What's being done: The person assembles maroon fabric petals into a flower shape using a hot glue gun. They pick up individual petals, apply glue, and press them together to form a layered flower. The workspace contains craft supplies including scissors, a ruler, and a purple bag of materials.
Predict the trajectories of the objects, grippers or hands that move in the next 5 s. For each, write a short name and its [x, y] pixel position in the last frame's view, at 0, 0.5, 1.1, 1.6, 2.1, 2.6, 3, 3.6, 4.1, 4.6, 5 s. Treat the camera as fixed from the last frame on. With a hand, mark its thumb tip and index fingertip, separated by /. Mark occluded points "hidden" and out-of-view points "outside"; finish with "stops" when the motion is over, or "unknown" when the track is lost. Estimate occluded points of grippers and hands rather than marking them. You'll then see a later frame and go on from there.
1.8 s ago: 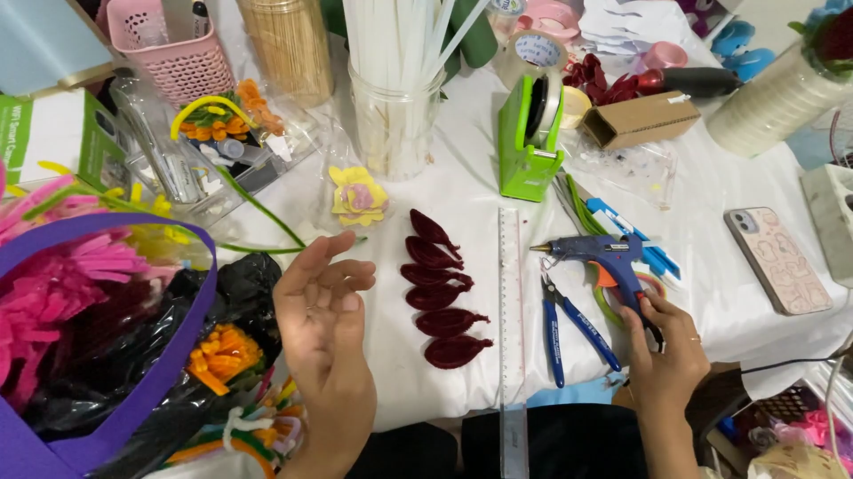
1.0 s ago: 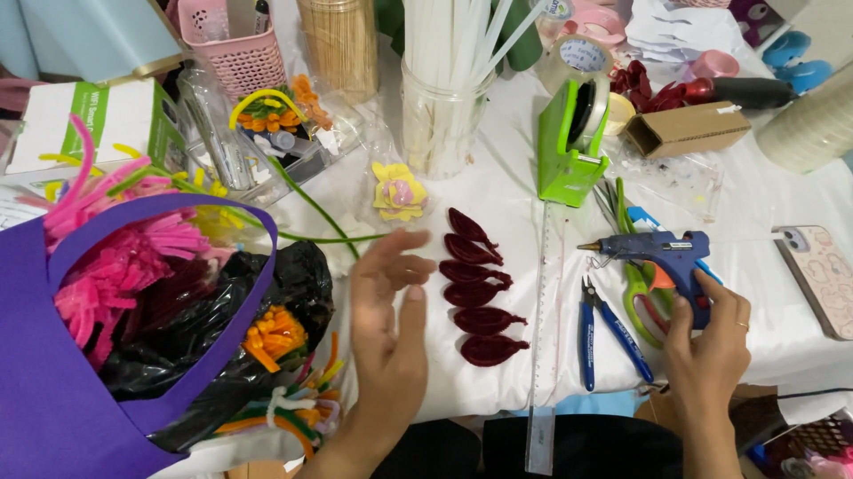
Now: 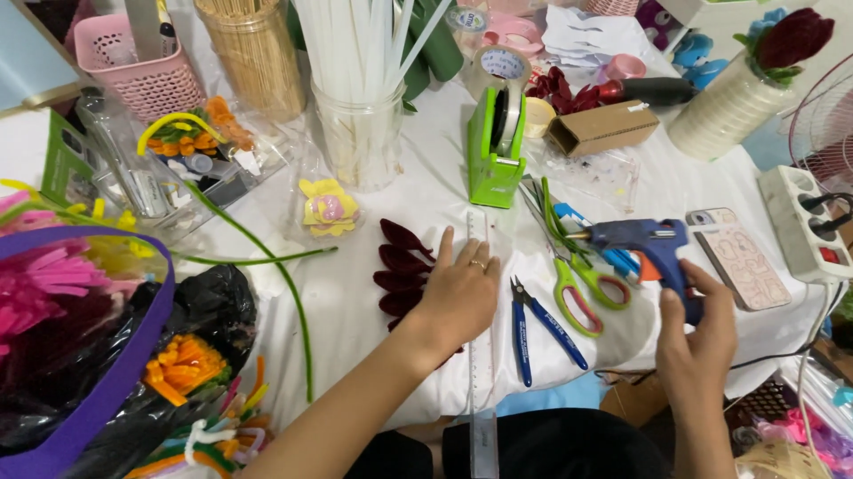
blue hot glue gun: [649, 239] [535, 255] [546, 259] stops
maroon fabric petal: [413, 364] [413, 364] [499, 318] [487, 364] [504, 378] [465, 405] [449, 410] [440, 383] [448, 387] [434, 383] [401, 382]
left hand: [483, 284]/[496, 256] [306, 269]/[329, 240] [416, 327]/[430, 289] [472, 364]/[465, 377] [477, 392]/[455, 410] [440, 406]/[420, 430] [439, 410]/[414, 434] [436, 393]/[417, 420] [464, 412]/[462, 357] [466, 426]/[440, 334] [365, 358]/[383, 311]
right hand: [673, 292]/[687, 264] [562, 291]/[562, 279] [531, 349]/[534, 361] [472, 397]/[466, 395] [496, 349]/[514, 397] [444, 385]/[470, 409] [452, 393]/[487, 415] [482, 372]/[488, 386] [492, 405]/[482, 366] [491, 397]/[482, 376] [447, 379]/[442, 372]

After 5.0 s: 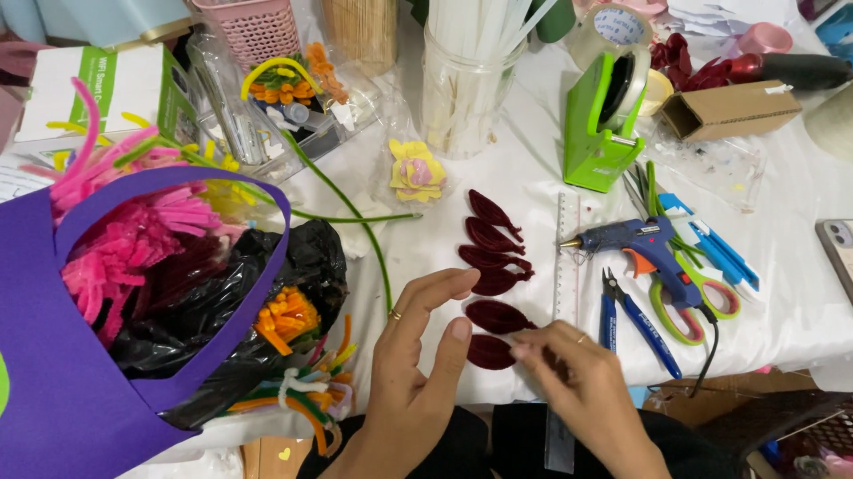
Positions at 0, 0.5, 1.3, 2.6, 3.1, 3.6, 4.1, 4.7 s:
maroon fabric petal: [496, 317] [553, 292] [594, 380] [597, 367] [596, 375] [559, 366] [551, 363] [541, 347]
left hand: [459, 320]/[476, 273] [486, 329]/[477, 318] [540, 387]/[529, 403] [534, 373]/[514, 395] [544, 384]/[526, 403] [516, 363]/[503, 389] [514, 364]/[504, 385] [512, 362]/[501, 370]
right hand: [517, 352]/[509, 344] [565, 325]/[576, 330] [551, 350]/[565, 395] [587, 346]/[567, 365] [607, 332]/[616, 375] [588, 377]/[569, 338] [592, 369]/[580, 342] [590, 345]/[578, 327]

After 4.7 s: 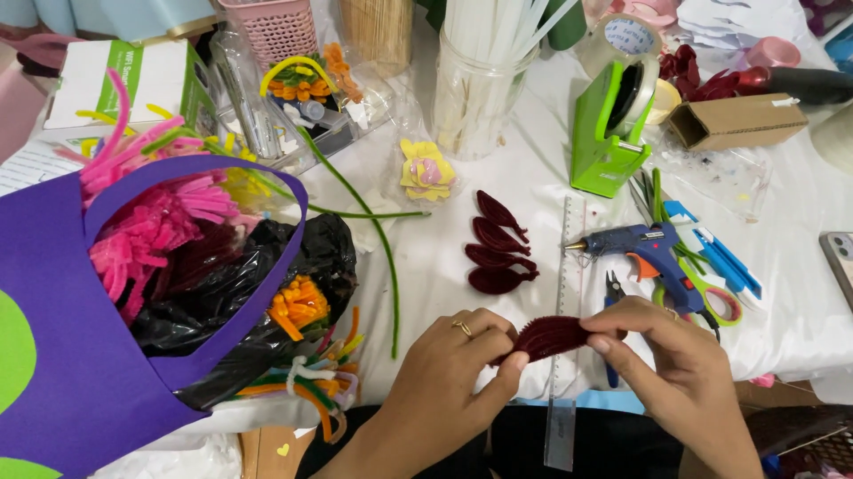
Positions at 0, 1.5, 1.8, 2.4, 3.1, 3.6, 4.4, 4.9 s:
maroon fabric petal: [549, 337] hidden [489, 333] stops
maroon fabric petal: [494, 279] [494, 307] [506, 291] [567, 350] [586, 373] [558, 363] [542, 361] [529, 389]
left hand: [519, 355]/[507, 364] [475, 318]/[486, 294] [475, 319]/[484, 303] [524, 368]/[518, 376] [537, 385]/[521, 401] [531, 378]/[508, 396] [527, 355]/[525, 303] [525, 361]/[540, 352]
right hand: [595, 343]/[584, 325] [497, 321]/[498, 303] [515, 299]/[519, 289] [527, 366]/[511, 326] [549, 361]/[519, 349] [556, 346]/[528, 337] [555, 343]/[560, 317] [542, 358]/[548, 340]

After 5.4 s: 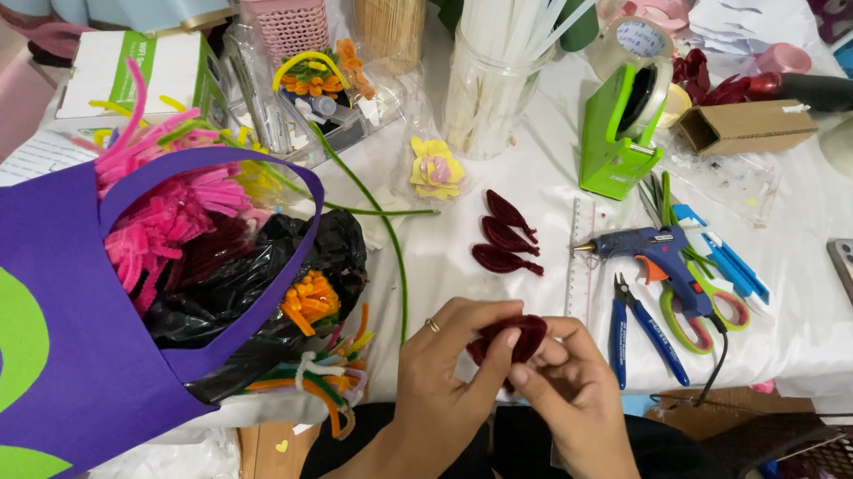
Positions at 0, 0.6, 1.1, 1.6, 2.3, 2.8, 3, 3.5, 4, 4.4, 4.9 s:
maroon fabric petal: [517, 337] [503, 304] stops
maroon fabric petal: [497, 259] [497, 259] [502, 250] [534, 313] [595, 381] [581, 362] [581, 363] [574, 359] [547, 345] [549, 366] [539, 393]
left hand: [509, 330]/[518, 307] [457, 315]/[471, 283] [477, 318]/[492, 317] [513, 334]/[501, 356] [543, 386]/[519, 406] [539, 380]/[528, 396] [536, 380]/[527, 395] [544, 383]/[528, 400] [544, 385]/[524, 398] [541, 362]/[549, 330] [527, 355]/[543, 334]
right hand: [514, 367]/[524, 334] [524, 299]/[527, 304] [531, 282]/[535, 276] [538, 347]/[555, 360] [541, 355]/[568, 393] [581, 346]/[575, 369] [578, 349]/[575, 368] [597, 336]/[599, 372] [563, 342]/[575, 324] [562, 350]/[564, 330] [545, 355]/[541, 337]

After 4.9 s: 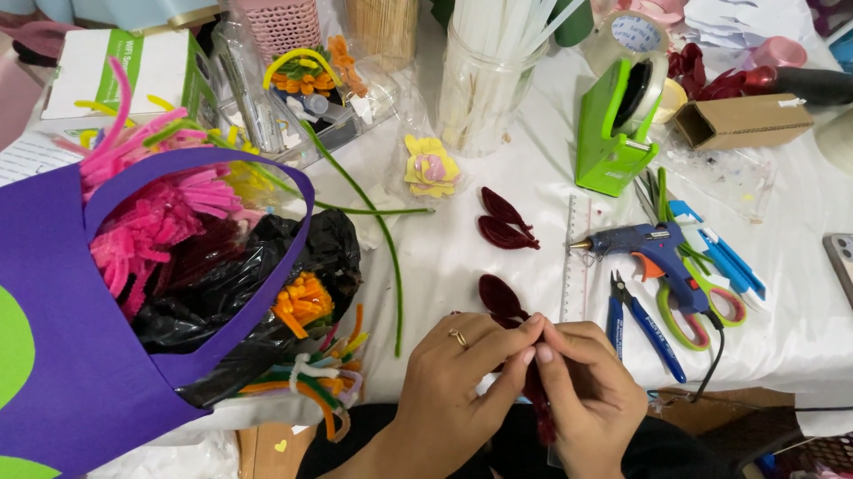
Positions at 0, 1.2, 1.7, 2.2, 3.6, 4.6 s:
maroon fabric petal: [537, 383] hidden [510, 298] stops
maroon fabric petal: [503, 233] [502, 259] [539, 355] [572, 355] [566, 354] [531, 382]
left hand: [525, 345]/[541, 325] [494, 326]/[495, 292] [518, 353]/[535, 350] [523, 363]/[517, 377] [533, 376]/[526, 389] [519, 354]/[542, 338]
right hand: [543, 346]/[539, 328] [516, 293]/[528, 292] [519, 353]/[524, 298] [536, 340]/[512, 334] [593, 327]/[547, 309] [547, 357]/[558, 343]

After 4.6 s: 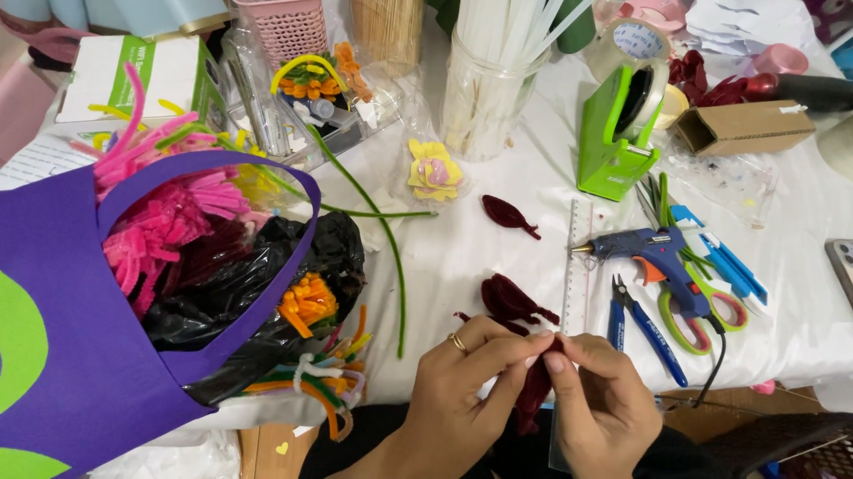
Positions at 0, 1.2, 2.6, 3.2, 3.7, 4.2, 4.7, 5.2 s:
maroon fabric petal: [536, 379] [524, 284] stops
maroon fabric petal: [504, 213] [506, 216] [589, 375] [572, 368] [551, 337] [537, 389] [535, 390] [523, 360]
left hand: [525, 351]/[547, 335] [453, 313]/[470, 270] [544, 387]/[548, 394] [547, 389]/[534, 398] [538, 364]/[538, 353] [521, 359]/[539, 342] [521, 354]/[534, 349] [506, 336]/[509, 323]
right hand: [551, 356]/[562, 342] [513, 233]/[509, 205] [564, 360]/[539, 352] [596, 355]/[566, 321] [574, 330]/[580, 316] [548, 360]/[542, 342] [543, 356]/[537, 344] [537, 376]/[530, 376]

